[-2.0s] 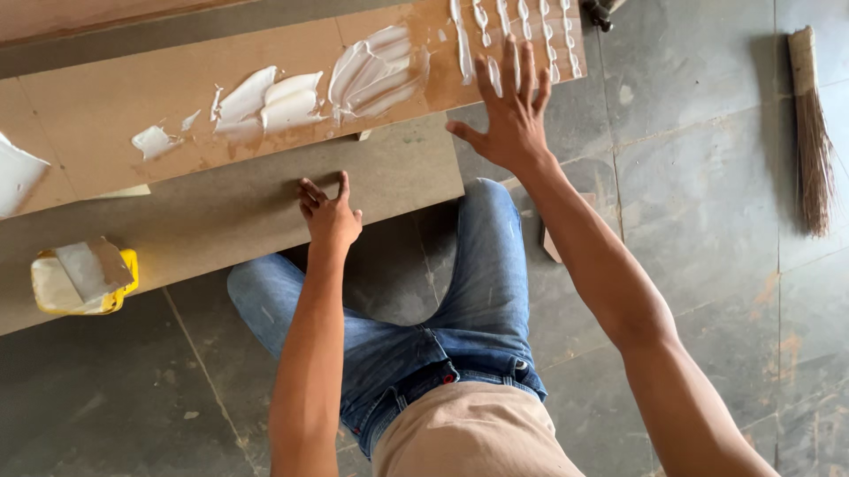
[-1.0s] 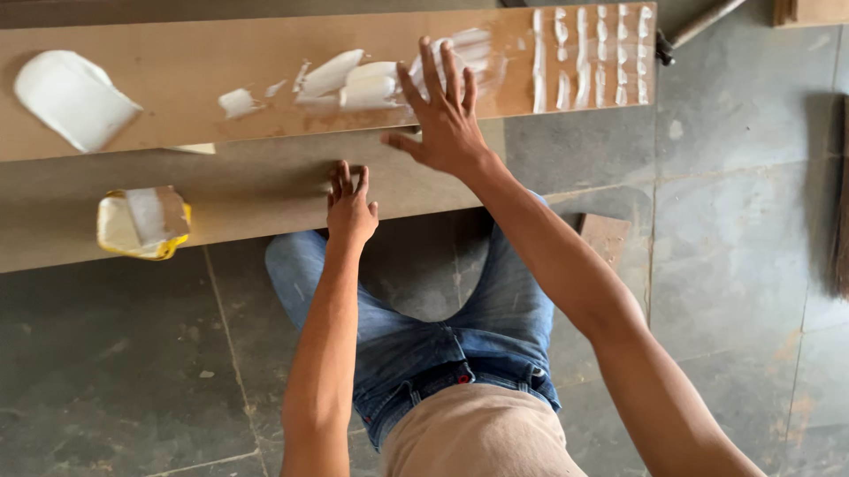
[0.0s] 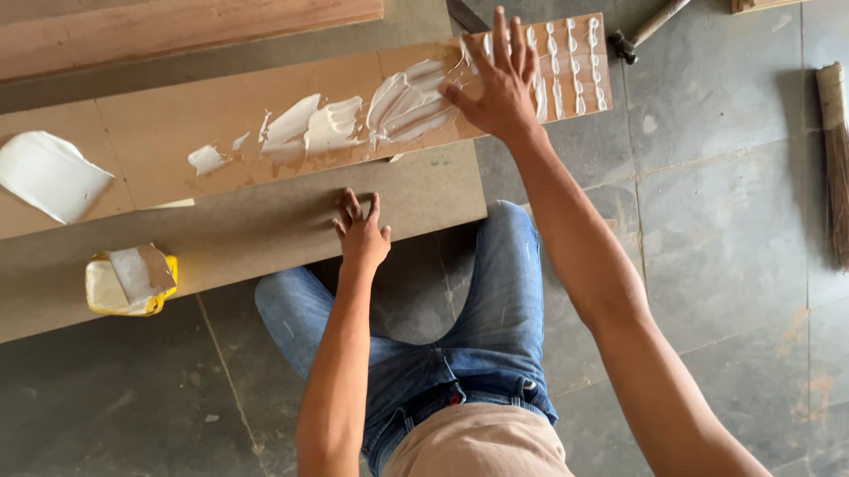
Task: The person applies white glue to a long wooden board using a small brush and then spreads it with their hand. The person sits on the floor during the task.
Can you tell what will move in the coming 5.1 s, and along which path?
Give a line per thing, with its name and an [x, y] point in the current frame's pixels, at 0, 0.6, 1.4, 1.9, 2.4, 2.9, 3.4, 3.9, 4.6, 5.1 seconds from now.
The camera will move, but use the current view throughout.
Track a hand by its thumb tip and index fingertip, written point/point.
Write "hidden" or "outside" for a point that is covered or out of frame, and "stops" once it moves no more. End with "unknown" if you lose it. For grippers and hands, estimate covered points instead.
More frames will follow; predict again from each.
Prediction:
right hand: [440, 91]/[466, 35] [455, 140]/[473, 86] [389, 165]/[404, 95] [341, 178]/[348, 117] [442, 113]/[455, 68] [435, 100]/[444, 55] [445, 165]/[456, 116] [392, 171]/[407, 105] [429, 95]/[444, 52] [438, 123]/[444, 81]

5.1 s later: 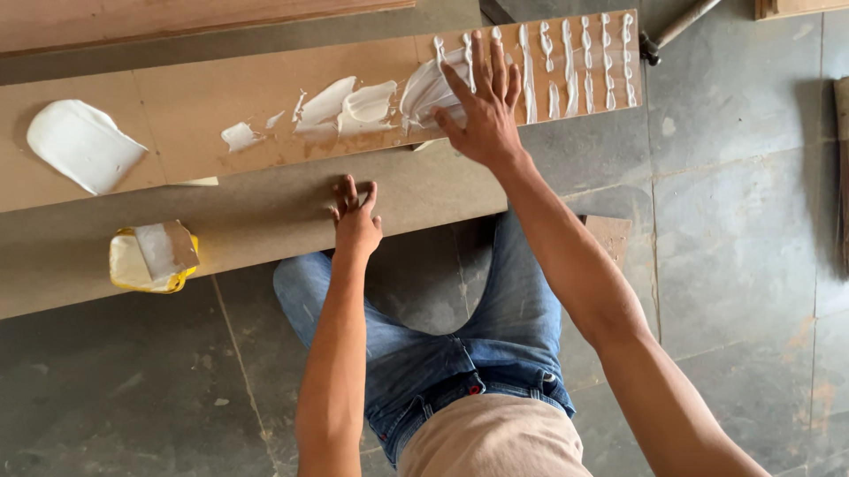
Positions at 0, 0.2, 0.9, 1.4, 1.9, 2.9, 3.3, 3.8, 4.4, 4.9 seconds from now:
right hand: [438, 113]/[445, 69] [439, 137]/[448, 89] [375, 156]/[391, 88] [362, 134]/[372, 74] [400, 89]/[405, 33] [377, 172]/[393, 106] [317, 178]/[331, 105] [353, 124]/[375, 59] [371, 126]/[388, 69] [385, 197]/[392, 140]

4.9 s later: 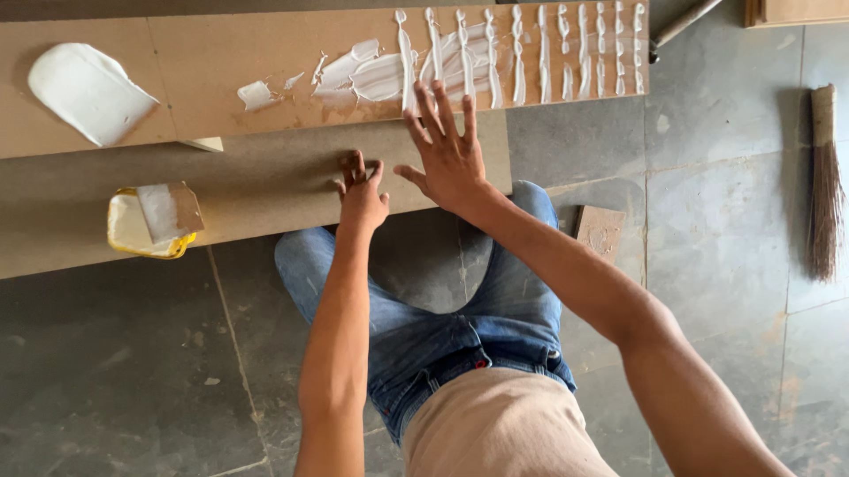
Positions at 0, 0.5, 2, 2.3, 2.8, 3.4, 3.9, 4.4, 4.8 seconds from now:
left hand: [384, 196]/[377, 161] [372, 172]/[359, 150] [290, 170]/[291, 160] [297, 172]/[293, 165] [299, 171]/[292, 165] [302, 170]/[293, 166] [302, 170]/[295, 166] [286, 167]/[281, 167] [288, 170]/[285, 162]
right hand: [394, 170]/[406, 112] [430, 163]/[444, 117] [329, 114]/[351, 49] [302, 115]/[321, 55] [338, 58]/[359, 9] [344, 117]/[363, 65] [358, 158]/[371, 110] [184, 131]/[164, 55] [54, 89]/outside

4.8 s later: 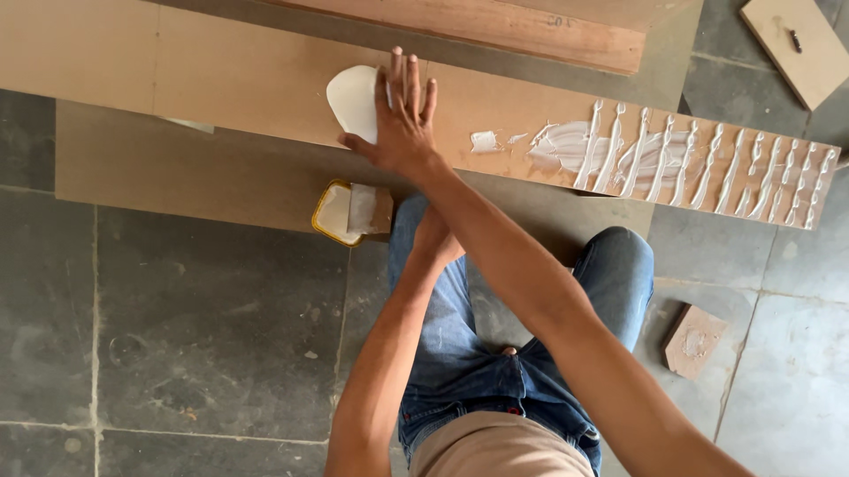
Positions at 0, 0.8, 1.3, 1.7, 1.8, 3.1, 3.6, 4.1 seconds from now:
right hand: [340, 139]/[384, 69] [567, 139]/[570, 102] [558, 168]/[562, 129] [550, 229]/[557, 186] [551, 234]/[558, 195] [537, 142]/[549, 105] [542, 163]/[549, 122] [531, 224]/[543, 178]

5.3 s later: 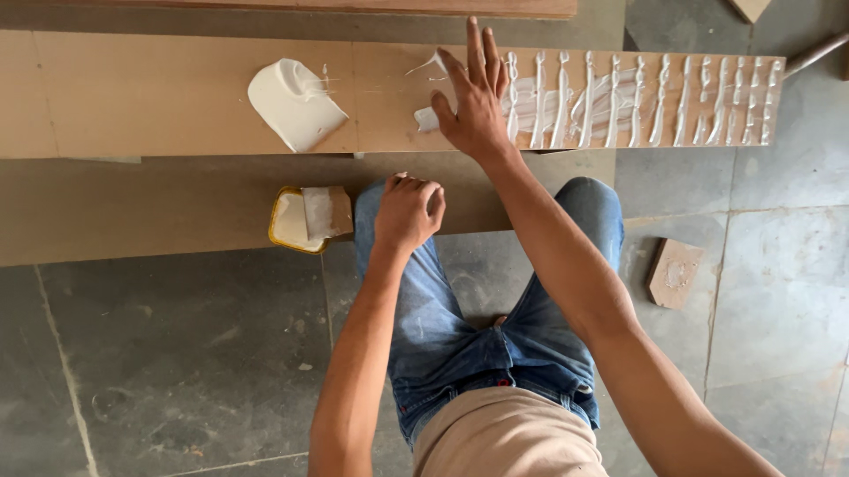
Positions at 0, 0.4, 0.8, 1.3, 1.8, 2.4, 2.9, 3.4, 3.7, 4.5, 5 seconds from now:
left hand: [439, 192]/[435, 192] [437, 193]/[435, 192] [437, 193]/[435, 193] [439, 195]/[436, 193] [437, 195]/[433, 198] [438, 194]/[433, 197] [437, 192]/[433, 196] [436, 193]/[432, 197] [439, 194]/[436, 196] [441, 198]/[434, 207] [411, 197]/[410, 205]
right hand: [438, 98]/[441, 54] [452, 103]/[451, 54] [459, 151]/[457, 102] [464, 176]/[460, 126] [463, 183]/[462, 125] [467, 184]/[455, 135] [357, 134]/[328, 76] [339, 136]/[316, 91] [445, 108]/[435, 62] [447, 158]/[437, 112] [430, 143]/[421, 92]

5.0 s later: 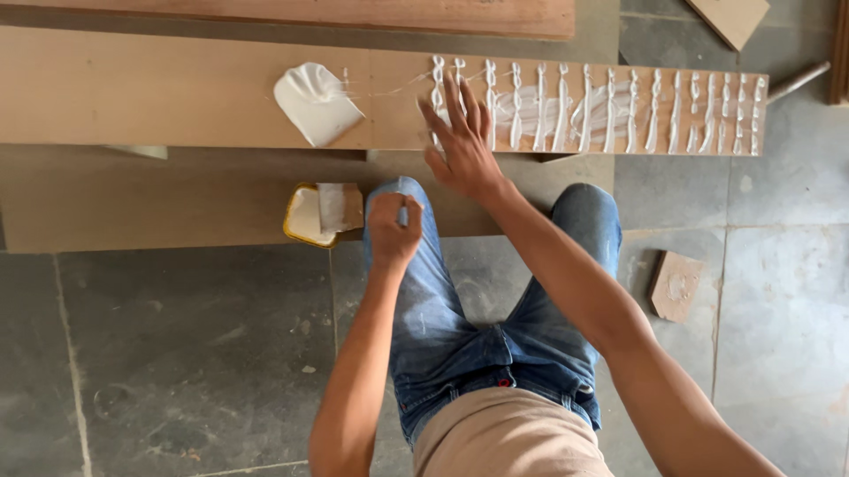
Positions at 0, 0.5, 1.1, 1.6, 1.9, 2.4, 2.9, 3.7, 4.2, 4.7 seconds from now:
yellow plastic glue tub: [316, 215] [316, 215] [316, 215] [324, 218] [362, 229] [574, 240] [664, 334] [671, 308] stops
small glue-stained scraper card: [340, 208] [340, 208] [340, 208] [350, 206] [388, 211] [686, 241] [698, 357] [703, 343] [693, 321] [693, 321]
small brown wooden offcut with clipped corner: [677, 285] [677, 285] [677, 285] [677, 285] [677, 285] [677, 285] [677, 285] [706, 322] [699, 315] [699, 315]
left hand: [412, 197]/[411, 204] [418, 197]/[415, 207] [360, 218]/[370, 218] [300, 234]/[312, 220] [332, 254]/[346, 239] [540, 241]/[551, 233] [641, 306]/[649, 314] [644, 284]/[643, 294] [534, 266]/[533, 258] [391, 187]/[381, 158]
right hand: [431, 148]/[424, 100] [411, 135]/[409, 75] [443, 179]/[431, 139] [533, 217]/[534, 178] [463, 231]/[473, 181] [725, 261]/[738, 241] [718, 372]/[737, 368] [685, 351]/[761, 346] [713, 268]/[752, 228] [438, 137]/[480, 75]

